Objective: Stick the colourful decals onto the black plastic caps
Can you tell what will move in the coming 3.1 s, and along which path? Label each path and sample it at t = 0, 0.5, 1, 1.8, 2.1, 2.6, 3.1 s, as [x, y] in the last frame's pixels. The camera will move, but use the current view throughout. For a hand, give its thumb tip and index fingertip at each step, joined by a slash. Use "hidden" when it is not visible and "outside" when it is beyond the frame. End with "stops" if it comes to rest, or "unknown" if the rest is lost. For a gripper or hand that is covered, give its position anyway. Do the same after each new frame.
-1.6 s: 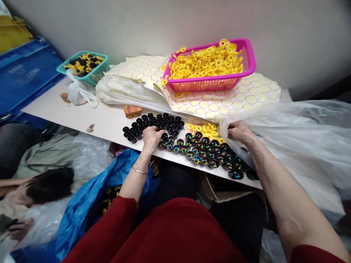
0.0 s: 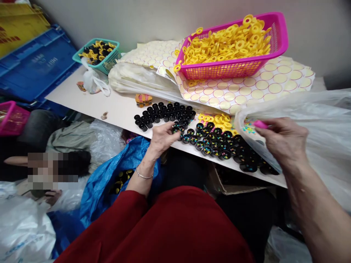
small pink scoop: [259, 125] [246, 125] [249, 127] [255, 132] [245, 132] [209, 129] [218, 127]
black plastic cap: hidden hidden hidden hidden [184, 119] [199, 130] [199, 133]
left hand: [178, 132]/[176, 132] [171, 126]/[167, 131] [187, 125]/[184, 124] [186, 125]/[182, 123] [184, 123]/[184, 121] [199, 134]/[203, 126] [201, 137]/[203, 129]
right hand: [255, 124]/[254, 123] [242, 126]/[241, 128] [237, 123]/[239, 123] [248, 135]/[253, 133] [238, 135]/[242, 134] [208, 128]/[205, 132] [219, 126]/[213, 128]

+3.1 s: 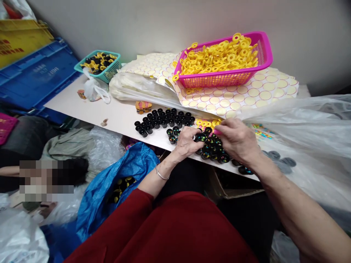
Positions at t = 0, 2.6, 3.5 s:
small pink scoop: [216, 131] hidden [246, 139]
black plastic cap: hidden [145, 131] [234, 141]
left hand: [201, 142]/[202, 134] [153, 131]/[145, 130] [235, 149]/[243, 140]

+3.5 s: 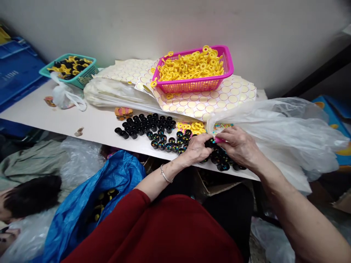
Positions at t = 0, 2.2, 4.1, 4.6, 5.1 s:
black plastic cap: [125, 134] [124, 135] [143, 139] stops
left hand: [211, 149]/[217, 141] [131, 134]/[124, 132] [142, 145]/[139, 137] [126, 131]/[121, 129] [126, 131]/[123, 129]
right hand: [218, 139]/[214, 142] [216, 137]/[222, 133] [215, 128]/[217, 127] [211, 129]/[212, 130] [205, 126]/[206, 126]

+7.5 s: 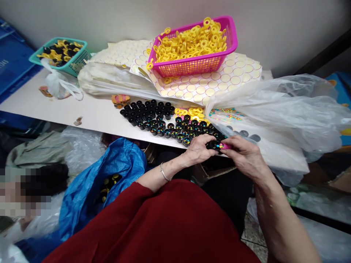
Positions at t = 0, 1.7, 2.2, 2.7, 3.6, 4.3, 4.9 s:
small pink scoop: [225, 146] [231, 131] [223, 112] [220, 113] [214, 115] [209, 123] [213, 123]
black plastic cap: [212, 145] [149, 135] [154, 133] stops
black plastic cap: hidden hidden hidden [126, 115] [138, 119] [196, 129] [199, 131]
left hand: [217, 153]/[218, 143] [155, 136]/[150, 132] [134, 126]/[126, 122] [132, 117]/[123, 112] [145, 119]/[137, 115] [201, 135]/[202, 124] [206, 138]/[205, 127]
right hand: [222, 146]/[219, 146] [225, 131]/[231, 129] [222, 114]/[222, 116] unknown

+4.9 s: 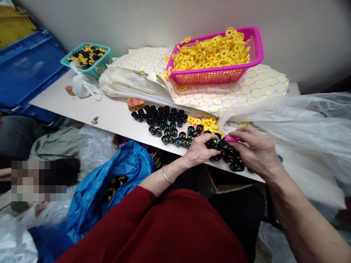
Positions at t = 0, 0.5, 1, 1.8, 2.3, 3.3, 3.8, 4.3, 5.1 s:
small pink scoop: [231, 138] [233, 127] [234, 127] [234, 126] [209, 144] [240, 132] [233, 128] [235, 126] [238, 120]
black plastic cap: [213, 143] [139, 131] [146, 127] stops
black plastic cap: hidden hidden [135, 116] [134, 115] [198, 146] [133, 124] [140, 123] stops
black plastic cap: hidden hidden hidden hidden [136, 114] [136, 114] [136, 114] [135, 110] [154, 112]
left hand: [220, 152]/[220, 140] [147, 131]/[141, 127] [138, 121]/[135, 119] [141, 117]/[136, 116] [203, 151]/[204, 143] [140, 124]/[136, 122] [135, 118]/[132, 117] [141, 112]/[137, 110] [160, 117]/[154, 110]
right hand: [230, 138]/[225, 138] [232, 130]/[231, 131] [217, 122]/[218, 125] [229, 130]/[233, 127] [208, 144]/[205, 147] [232, 130]/[239, 133] [230, 129]/[230, 131] [219, 124]/[217, 124] [233, 124]/[235, 121]

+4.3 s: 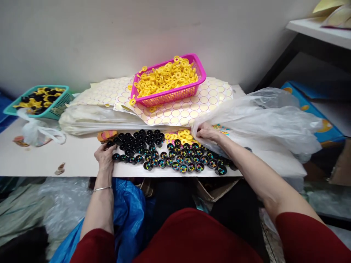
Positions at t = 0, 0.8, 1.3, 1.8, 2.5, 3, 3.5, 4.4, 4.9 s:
small pink scoop: [208, 133] [207, 129] [206, 146] [208, 144] [215, 135] [206, 136] [204, 139] [199, 147] [213, 135]
black plastic cap: [110, 144] [128, 145] [197, 149] [199, 149] [106, 154] [112, 154] stops
black plastic cap: hidden hidden hidden hidden [117, 142] [116, 140] [109, 136] [198, 148] [165, 154]
left hand: [117, 144]/[112, 143] [136, 147]/[128, 141] [201, 154]/[203, 145] [205, 155]/[204, 146] [114, 153]/[109, 152] [121, 143]/[118, 138] [118, 138]/[114, 135] [198, 154]/[201, 149] [169, 158]/[168, 149]
right hand: [195, 134]/[194, 134] [205, 134]/[206, 130] [204, 146]/[204, 151] [206, 144]/[203, 146] [212, 137]/[215, 135] [205, 137]/[207, 140] [195, 134]/[196, 133] [201, 146]/[198, 149] [208, 138]/[214, 135]

